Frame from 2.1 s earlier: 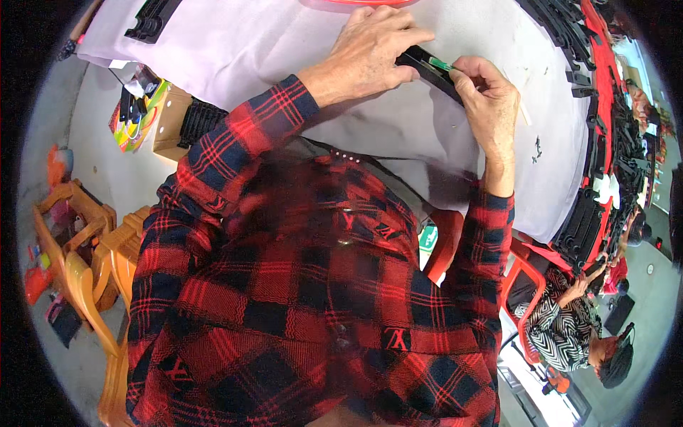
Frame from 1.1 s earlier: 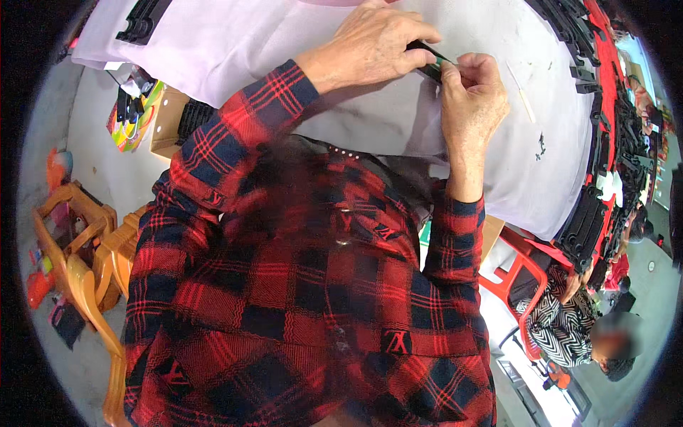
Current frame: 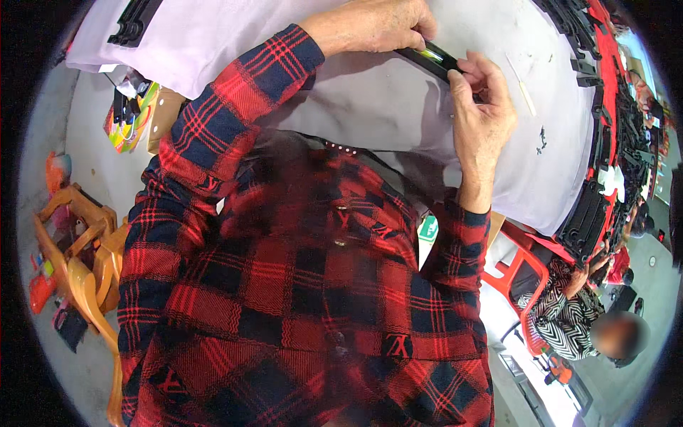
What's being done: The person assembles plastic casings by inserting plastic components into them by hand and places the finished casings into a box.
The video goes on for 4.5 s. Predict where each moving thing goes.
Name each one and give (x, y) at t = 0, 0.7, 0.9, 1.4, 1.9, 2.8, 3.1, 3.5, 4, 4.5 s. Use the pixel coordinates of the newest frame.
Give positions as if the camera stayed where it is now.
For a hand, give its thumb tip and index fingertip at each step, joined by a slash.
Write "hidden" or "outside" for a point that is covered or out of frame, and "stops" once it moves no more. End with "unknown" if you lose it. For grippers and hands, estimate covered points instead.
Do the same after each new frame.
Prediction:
long black plastic casing: (431, 58) (430, 56) (429, 57) (427, 57) (432, 58) (404, 71) (405, 67) (412, 73) stops
small translucent green insert: (431, 54) (430, 54) (428, 54) (430, 54) (431, 55) (402, 68) (406, 65) (414, 71) stops
left hand: (419, 39)/(421, 34) (418, 42)/(415, 41) (416, 42)/(417, 43) (419, 40)/(421, 44) (395, 54)/(413, 30) (359, 67)/(378, 24) (320, 32)/outside (267, 13)/outside (260, 15)/outside (261, 15)/outside
right hand: (449, 76)/(464, 56) (438, 83)/(462, 50) (435, 80)/(454, 44) (426, 77)/(430, 34) (464, 91)/(492, 71) (438, 104)/(459, 87) (449, 97)/(468, 80) (552, 157)/(557, 159) (545, 228)/(539, 233) (545, 223)/(542, 213)

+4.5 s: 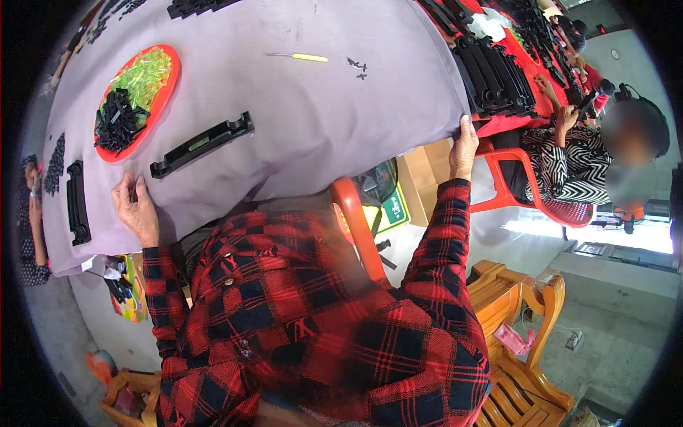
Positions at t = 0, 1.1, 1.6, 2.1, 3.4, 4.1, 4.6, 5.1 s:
small flat black plastic strip: hidden hidden hidden hidden hidden hidden (126, 126) (179, 140)
left hand: (138, 180)/(130, 172) (144, 188)/(140, 180) (116, 149)/(107, 139) (142, 138)/(135, 130) (141, 127)/(137, 120) (136, 130)/(133, 127) (118, 133)/(115, 129) (161, 146)/(161, 138)
right hand: (464, 114)/(457, 110) (476, 117)/(473, 125) (341, 85)/(351, 91) (342, 86)/(351, 92) (341, 86)/(348, 91) (341, 86)/(349, 91) (341, 85)/(348, 91) (275, 98)/(277, 97)

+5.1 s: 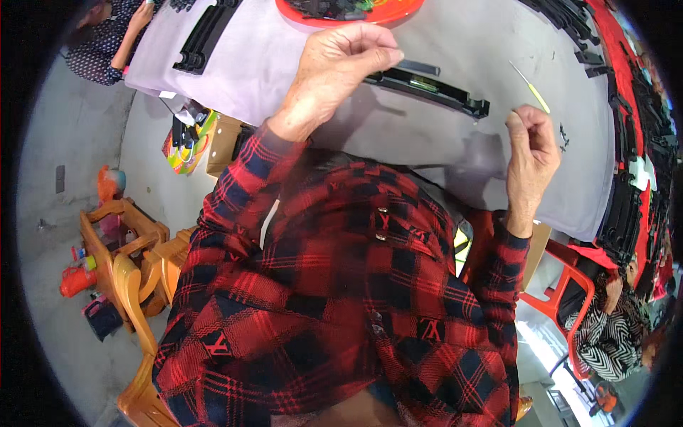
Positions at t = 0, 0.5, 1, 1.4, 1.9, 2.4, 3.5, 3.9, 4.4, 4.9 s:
small flat black plastic strip: (415, 66) (429, 117) (427, 129) (438, 129) (441, 92) (436, 94) (445, 96) (444, 93) (441, 94) (435, 90)
left hand: (392, 54)/(395, 46) (412, 108)/(413, 100) (410, 123)/(411, 113) (391, 91)/(389, 79) (408, 98)/(409, 80) (409, 106)/(413, 84) (411, 110)/(414, 85) (408, 112)/(417, 95) (406, 112)/(421, 98) (403, 114)/(420, 96)
right hand: (513, 114)/(516, 115) (443, 122)/(446, 124) (438, 130)/(441, 134) (448, 130)/(449, 134) (455, 93)/(455, 101) (448, 91)/(453, 101) (454, 90)/(460, 98) (452, 89)/(457, 96) (455, 85)/(453, 93) (441, 98)/(446, 88)

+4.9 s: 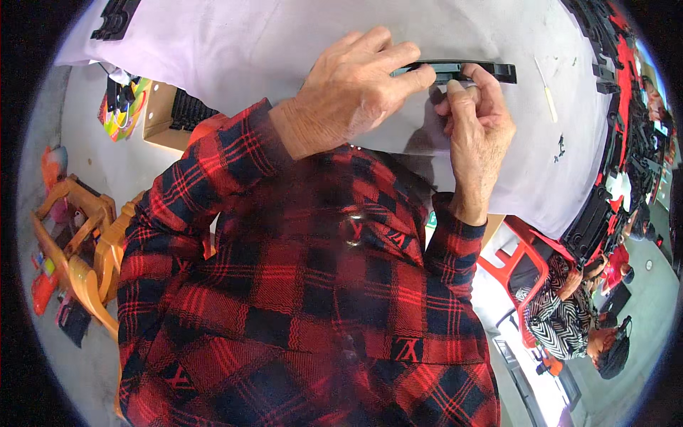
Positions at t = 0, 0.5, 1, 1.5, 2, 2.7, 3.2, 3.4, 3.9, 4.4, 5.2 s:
small flat black plastic strip: (446, 69) (446, 69) (445, 68) (443, 69) (437, 67) (426, 68) (425, 70) (425, 68) (429, 65) (452, 65) (454, 65)
left hand: (395, 90)/(427, 75) (397, 92)/(430, 74) (396, 91)/(430, 75) (398, 91)/(429, 76) (396, 90)/(430, 74) (395, 92)/(422, 78) (381, 99)/(419, 83) (380, 96)/(420, 78) (430, 65)/(437, 46) (440, 61)/(441, 53) (435, 61)/(432, 56)
right hand: (451, 82)/(458, 68) (445, 93)/(462, 74) (447, 93)/(456, 76) (449, 90)/(454, 80) (446, 98)/(440, 72) (447, 97)/(433, 72) (448, 99)/(431, 76) (443, 99)/(430, 76) (445, 99)/(438, 72) (462, 92)/(461, 76) (471, 65)/(473, 72)

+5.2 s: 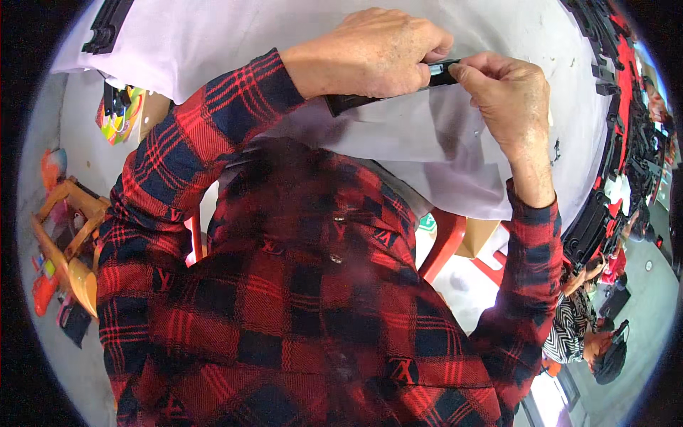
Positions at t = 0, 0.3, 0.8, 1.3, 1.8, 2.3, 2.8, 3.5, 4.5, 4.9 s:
left hand: (419, 67)/(417, 60) (419, 74)/(420, 63) (424, 72)/(431, 64) (431, 63)/(434, 59) (432, 66)/(429, 66) (430, 74)/(428, 70) (434, 79)/(447, 59) (433, 78)/(435, 68) stops
right hand: (459, 69)/(462, 76) (456, 71)/(456, 85) (455, 72)/(460, 85) (453, 69)/(456, 82) (451, 72)/(453, 85) (454, 77)/(451, 91) (452, 78)/(452, 96) (452, 79)/(451, 92) stops

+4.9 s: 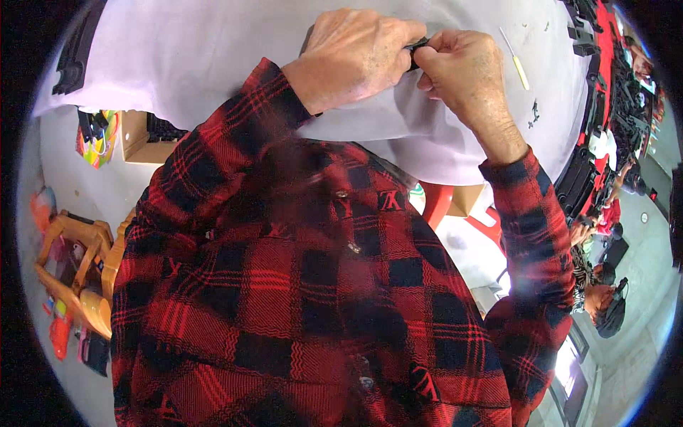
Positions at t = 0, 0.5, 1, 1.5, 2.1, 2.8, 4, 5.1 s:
long black plastic casing: (394, 63) (399, 61) (397, 59) (406, 72) (403, 81) (402, 82) (398, 83) (365, 78)
small flat black plastic strip: (416, 46) (417, 42) (439, 50) (452, 50) (419, 70) (415, 71) (417, 71) (380, 66)
left hand: (404, 53)/(404, 44) (398, 50)/(397, 44) (403, 59)/(397, 41) (397, 67)/(403, 57) (405, 76)/(414, 68) (406, 74)/(408, 62) (405, 76)/(417, 62) (361, 73)/(362, 62)
right hand: (418, 51)/(421, 64) (423, 49)/(424, 58) (442, 53)/(434, 58) (445, 57)/(449, 42) (425, 78)/(421, 72) (420, 77)/(424, 77) (416, 78)/(426, 75) (398, 72)/(398, 61)

